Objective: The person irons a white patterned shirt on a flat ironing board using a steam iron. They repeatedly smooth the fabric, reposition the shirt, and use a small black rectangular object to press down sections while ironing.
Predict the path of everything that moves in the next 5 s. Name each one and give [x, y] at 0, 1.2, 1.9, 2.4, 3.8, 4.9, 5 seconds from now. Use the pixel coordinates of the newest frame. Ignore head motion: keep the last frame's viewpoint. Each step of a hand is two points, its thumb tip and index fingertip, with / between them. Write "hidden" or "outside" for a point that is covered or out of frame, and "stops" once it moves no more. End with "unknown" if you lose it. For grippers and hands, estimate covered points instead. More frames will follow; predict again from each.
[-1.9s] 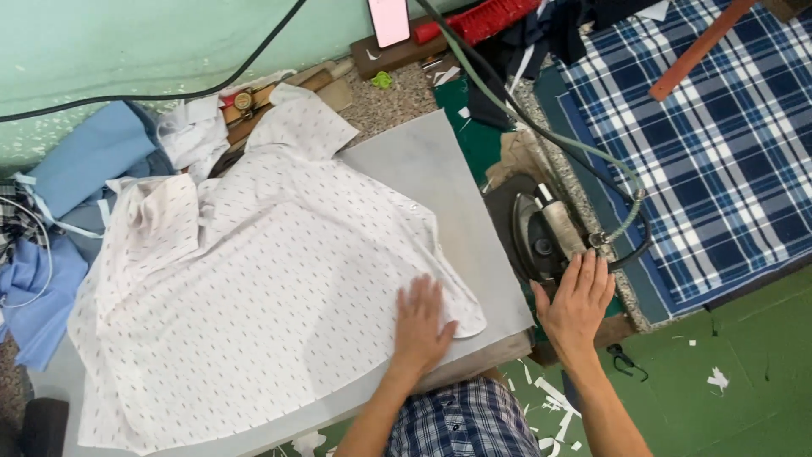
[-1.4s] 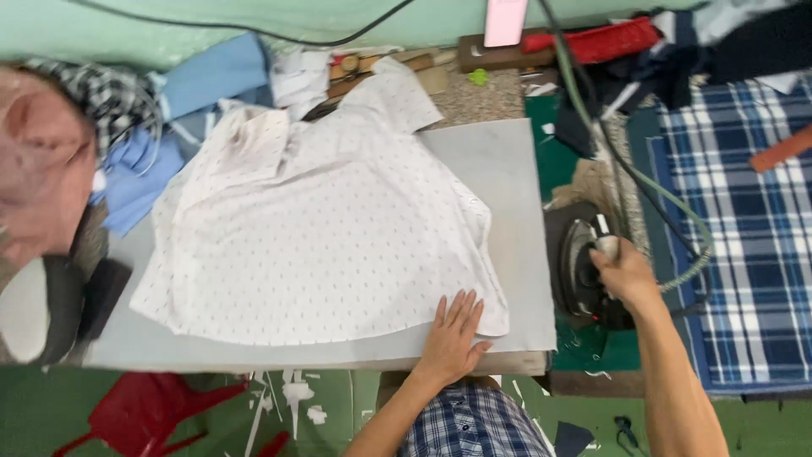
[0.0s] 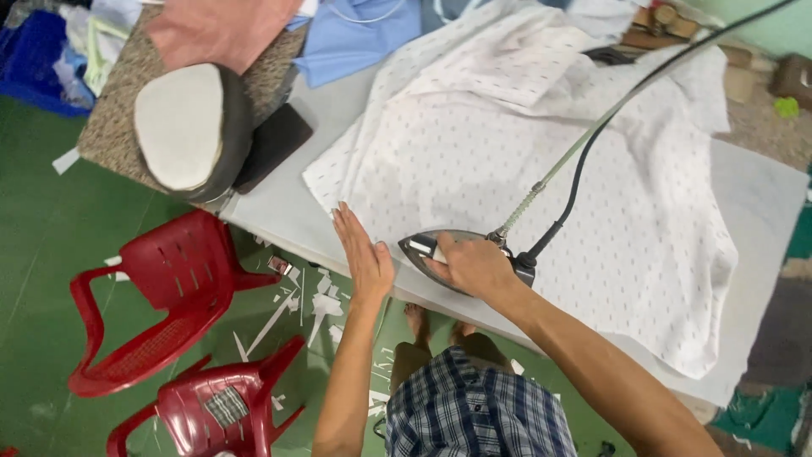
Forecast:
steam iron: [459, 260] [433, 161] [593, 205] [661, 220] [452, 252] [599, 311] [583, 309]
left hand: [383, 242]/[351, 211] [399, 216]/[375, 186] [516, 190]/[508, 150] [536, 197]/[518, 158] [381, 266]/[354, 234] [452, 218]/[448, 188] [367, 189]/[362, 168]
right hand: [431, 267]/[450, 253] [414, 142]/[438, 149] [592, 176]/[603, 198] [654, 256]/[674, 233] [417, 264]/[437, 252] [565, 313]/[585, 306] [555, 307]/[573, 299]

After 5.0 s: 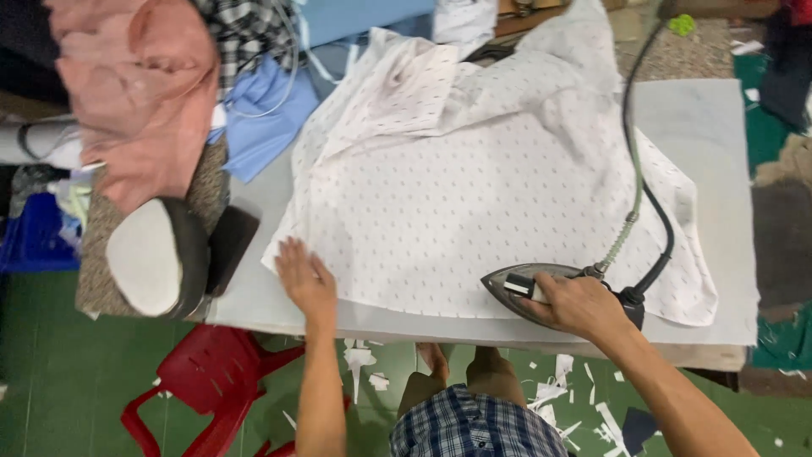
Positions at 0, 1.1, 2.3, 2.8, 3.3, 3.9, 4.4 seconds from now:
steam iron: [553, 294] [392, 263] [534, 298] [579, 283] [534, 235] [564, 226] [591, 327]
black rectangular pressing block: [231, 250] [251, 292] [423, 190] [422, 191] [436, 185] [437, 184] [519, 254]
left hand: [315, 255]/[302, 239] [269, 300]/[244, 281] [433, 209]/[424, 182] [434, 214]/[425, 184] [451, 202]/[441, 175] [450, 203]/[443, 175] [514, 276]/[527, 244]
right hand: [525, 302]/[542, 287] [357, 265]/[379, 248] [508, 293]/[528, 284] [582, 252]/[597, 268] [515, 213]/[531, 216] [564, 187]/[577, 206] [586, 300]/[603, 302]

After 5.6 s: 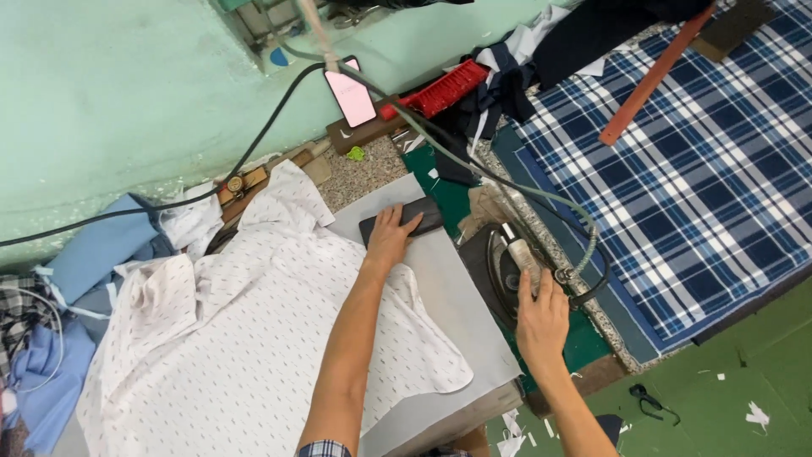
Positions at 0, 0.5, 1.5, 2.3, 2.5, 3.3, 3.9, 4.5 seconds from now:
white patterned shirt: [260, 330] [260, 330] [260, 330] [272, 395] [268, 390] [282, 377] stops
left hand: [409, 237]/[420, 214] outside outside outside [220, 424]/[214, 402] [201, 344]/[190, 335] [223, 416]/[208, 389] [302, 358]/[275, 330]
right hand: [527, 297]/[527, 273] [414, 436]/[415, 419] [399, 418]/[413, 395] outside/[368, 440] [273, 393]/[262, 373] [240, 313]/[235, 296] [278, 379]/[278, 348] [349, 364]/[353, 340]

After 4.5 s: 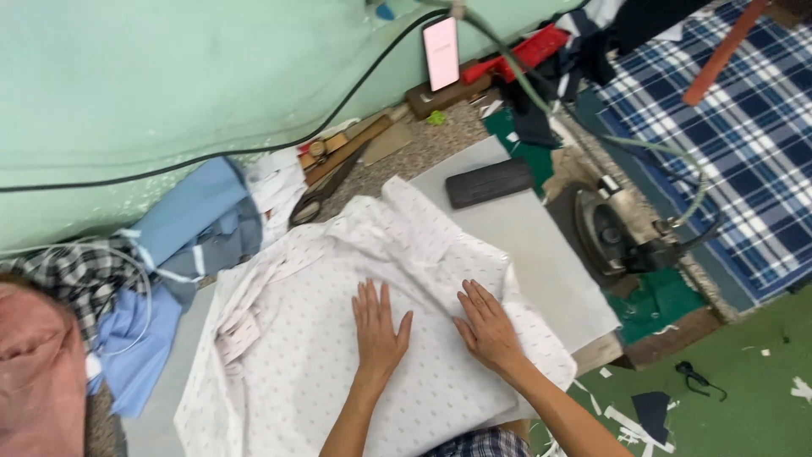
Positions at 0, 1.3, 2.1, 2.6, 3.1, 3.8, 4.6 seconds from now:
steam iron: [612, 234] [455, 356] [281, 371] [315, 292] [350, 423] [349, 292] [350, 315]
black rectangular pressing block: [488, 184] outside outside [262, 372] [257, 386] [264, 388] [275, 419]
left hand: [409, 313]/[384, 284] [312, 447]/[276, 445] [309, 450]/[283, 437] [289, 370]/[266, 357] [273, 386]/[268, 371] [277, 388]/[273, 373] [310, 418]/[284, 399]
right hand: [456, 319]/[460, 295] [439, 360]/[442, 325] [256, 381]/[276, 353] [290, 290]/[313, 274] [327, 437]/[347, 410] [329, 269]/[354, 267] [336, 280]/[364, 280]

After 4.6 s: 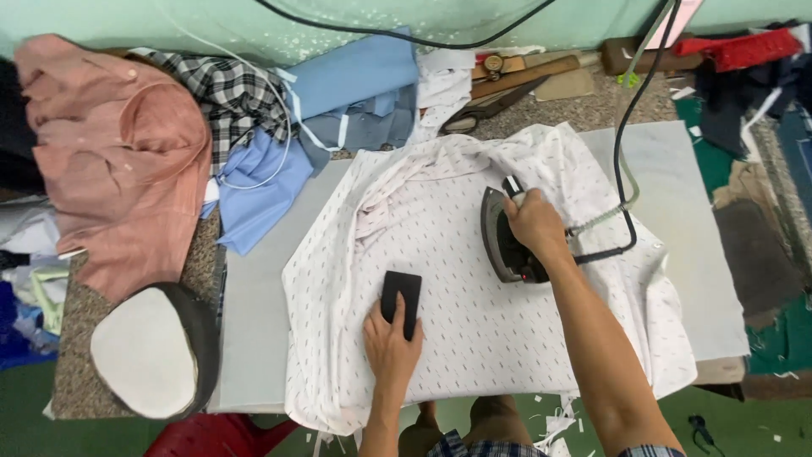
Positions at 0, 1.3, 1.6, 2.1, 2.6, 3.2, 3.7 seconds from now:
steam iron: [515, 236] [711, 391] outside outside outside hidden hidden
black rectangular pressing block: [400, 306] [548, 315] [710, 256] [704, 174] [711, 171] hidden hidden
white and dark pressing cushion: [154, 352] [154, 352] [154, 352] [154, 352] [154, 352] [164, 345] [194, 349]
left hand: [418, 320]/[399, 293] [540, 328]/[532, 296] [672, 280]/[673, 244] [691, 196]/[689, 165] [605, 217]/[592, 198] [174, 356]/[152, 356] [161, 385]/[144, 414]
right hand: [504, 198]/[524, 211] [659, 344]/[673, 353] outside [785, 275]/outside [615, 233]/[620, 219] [235, 285]/[239, 274] [156, 325]/[197, 303]

